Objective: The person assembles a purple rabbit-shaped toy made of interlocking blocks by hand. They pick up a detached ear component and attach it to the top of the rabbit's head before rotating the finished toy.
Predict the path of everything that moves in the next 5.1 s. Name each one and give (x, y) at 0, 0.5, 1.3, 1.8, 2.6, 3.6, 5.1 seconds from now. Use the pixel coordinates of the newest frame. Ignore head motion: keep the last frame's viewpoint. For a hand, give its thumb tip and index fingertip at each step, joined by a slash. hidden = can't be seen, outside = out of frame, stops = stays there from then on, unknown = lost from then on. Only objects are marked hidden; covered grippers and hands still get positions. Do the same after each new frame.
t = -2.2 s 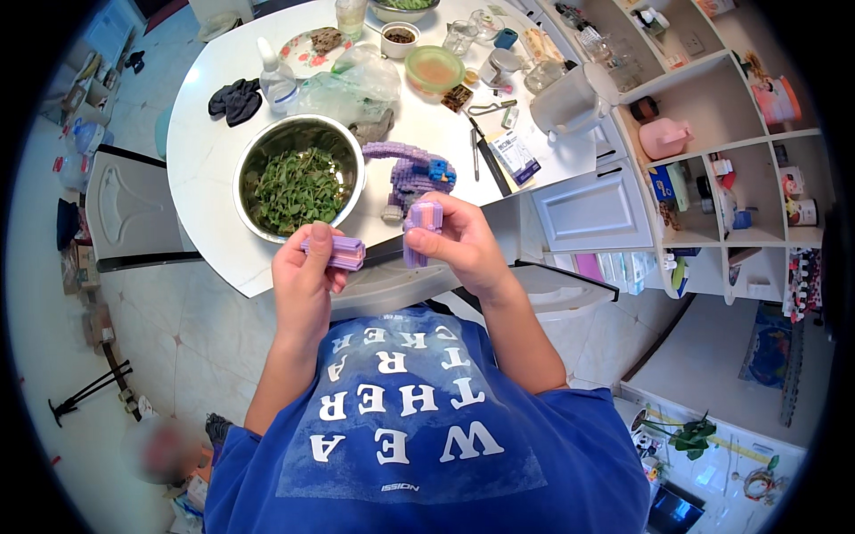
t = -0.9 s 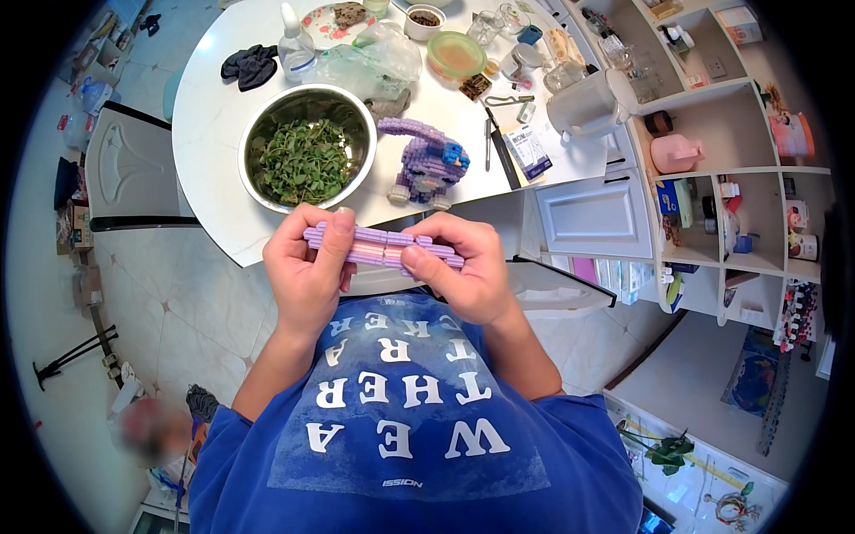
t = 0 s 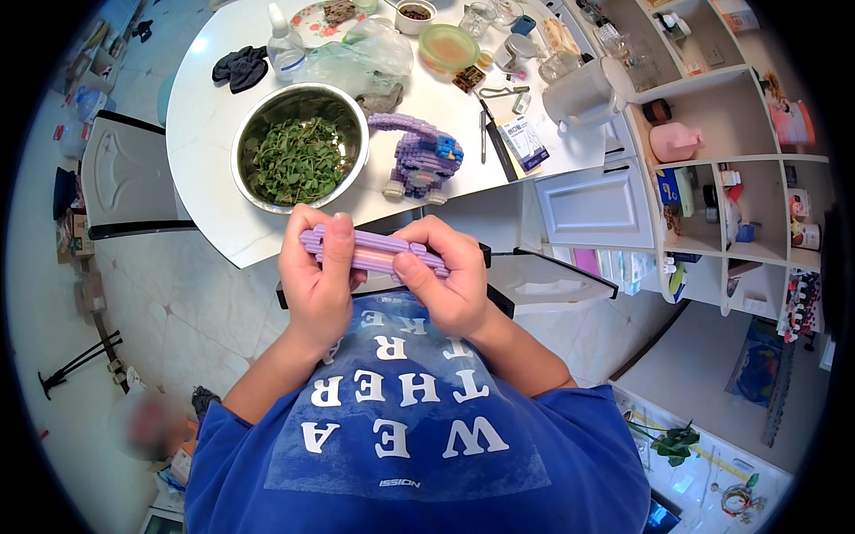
purple and pink block ear base piece: (342, 247) (348, 261) (355, 255) (437, 231) (477, 139) (461, 143) (460, 140)
purple and pink block ear tip piece: (412, 258) (417, 266) (416, 265) (422, 200) (516, 125) (496, 137) (493, 134)
left hand: (340, 220)/(340, 235) (365, 239)/(358, 251) (378, 244)/(364, 249) (437, 232)/(429, 203) (424, 194)/(403, 163) (435, 175)/(421, 134) (444, 175)/(423, 137)
right hand: (398, 260)/(395, 251) (432, 231)/(402, 262) (420, 242)/(408, 257) (437, 266)/(435, 243) (467, 147)/(471, 133) (455, 151)/(454, 134) (459, 147)/(451, 132)

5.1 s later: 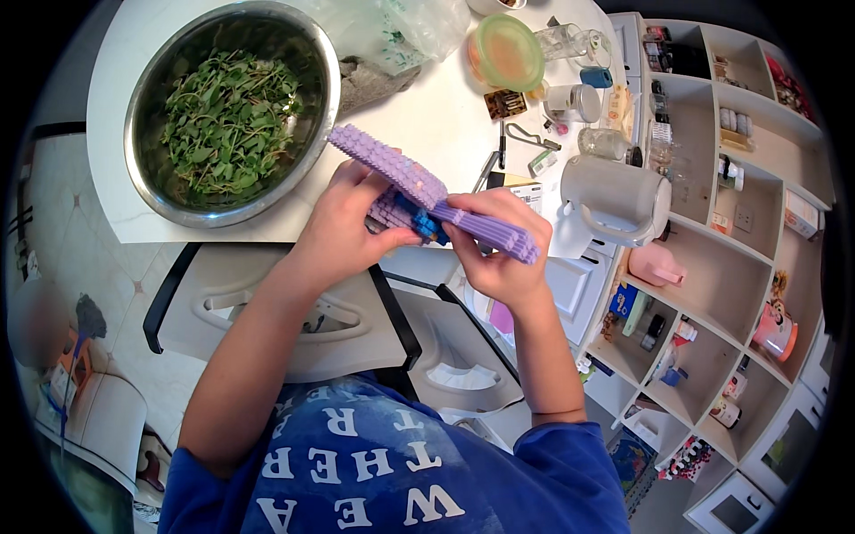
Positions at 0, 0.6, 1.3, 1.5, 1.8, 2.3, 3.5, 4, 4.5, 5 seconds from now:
purple block rabbit toy: (403, 211) (403, 211) (391, 202) (391, 204) (386, 202) (380, 203) (383, 209) (382, 207) (377, 203) (374, 205)
purple and pink block ear base piece: (461, 219) (461, 218) (449, 212) (445, 211) (431, 208) (417, 213) (420, 216) (418, 214) (412, 203) (409, 204)
purple and pink block ear tip piece: (512, 240) (509, 239) (483, 227) (472, 227) (457, 224) (440, 228) (445, 230) (443, 226) (434, 209) (432, 213)
left hand: (410, 239)/(410, 171) (411, 236)/(408, 169) (404, 236)/(386, 150) (390, 223)/(384, 152) (356, 166)/(363, 145) (353, 175)/(356, 173) (360, 192)/(362, 178) (359, 192)/(357, 182) (351, 172)/(352, 167) (342, 184)/(347, 162)
right hand: (452, 225)/(456, 203) (451, 224)/(456, 203) (447, 275)/(463, 196) (446, 271)/(451, 200) (466, 216)/(442, 183) (446, 218)/(421, 184) (441, 212)/(408, 188) (437, 213)/(405, 187) (445, 189)/(407, 178) (433, 191)/(409, 192)

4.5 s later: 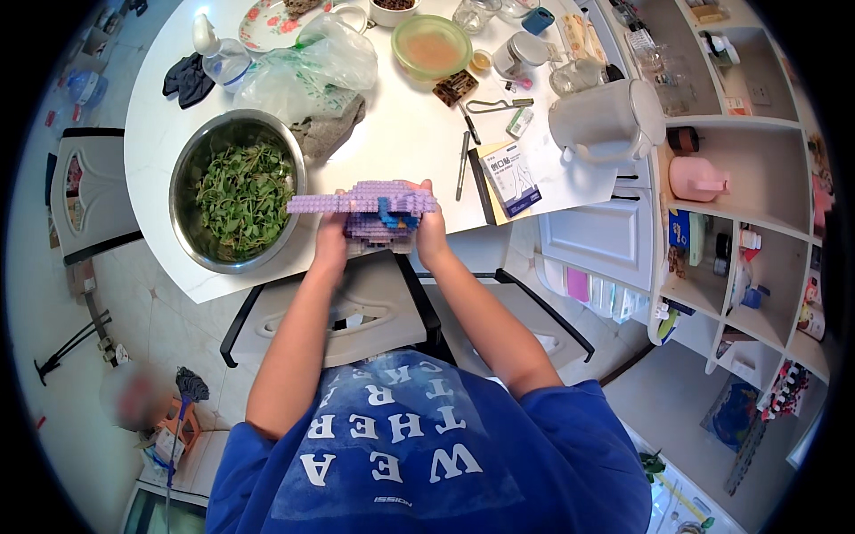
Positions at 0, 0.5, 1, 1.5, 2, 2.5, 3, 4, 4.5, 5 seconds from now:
purple block rabbit toy: (381, 215) (383, 217) (382, 214) (376, 215) (393, 182) (502, 76) (667, 281) (665, 256) (641, 239) (602, 173)
purple and pink block ear base piece: (405, 204) (407, 207) (406, 199) (402, 188) (436, 124) outside hidden hidden hidden hidden
purple and pink block ear tip piece: (425, 203) (430, 206) (426, 197) (414, 174) (471, 86) hidden hidden hidden hidden hidden
left hand: (342, 200)/(351, 195) (349, 210)/(351, 192) (349, 196)/(349, 193) (339, 195)/(360, 195) (361, 135)/(373, 152) outside/(470, 34) (822, 277)/(664, 237) (804, 257)/(641, 176) (817, 192)/(659, 127) unknown
right hand: (423, 183)/(394, 187) (416, 189)/(399, 197) (417, 187)/(401, 193) (420, 189)/(391, 189) (453, 146)/(413, 143) (637, 29)/(521, 28) (788, 287)/(690, 231) (788, 252)/(701, 204) (796, 245)/(670, 162) (778, 177)/(639, 98)

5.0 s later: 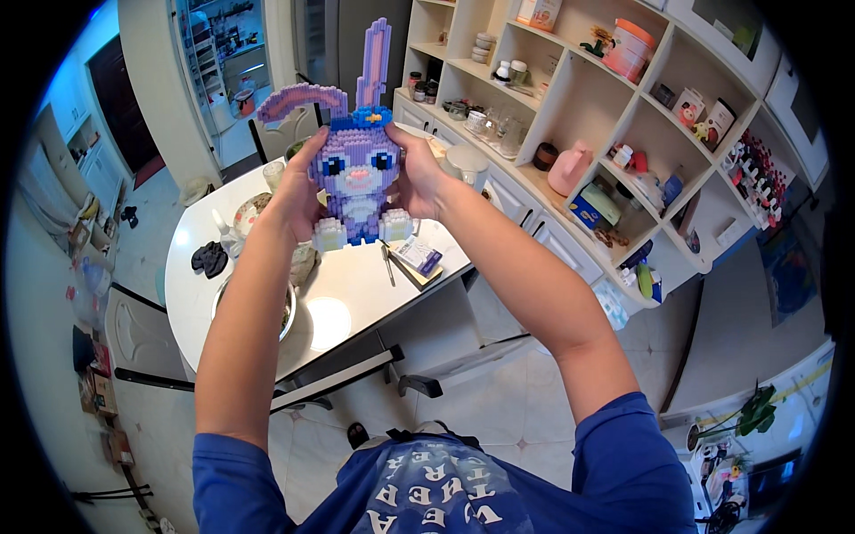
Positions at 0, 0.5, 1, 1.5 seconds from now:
purple and pink block ear tip piece: (378, 43) (367, 42) stops
right hand: (390, 122)/(358, 153) (379, 118)/(350, 149) stops

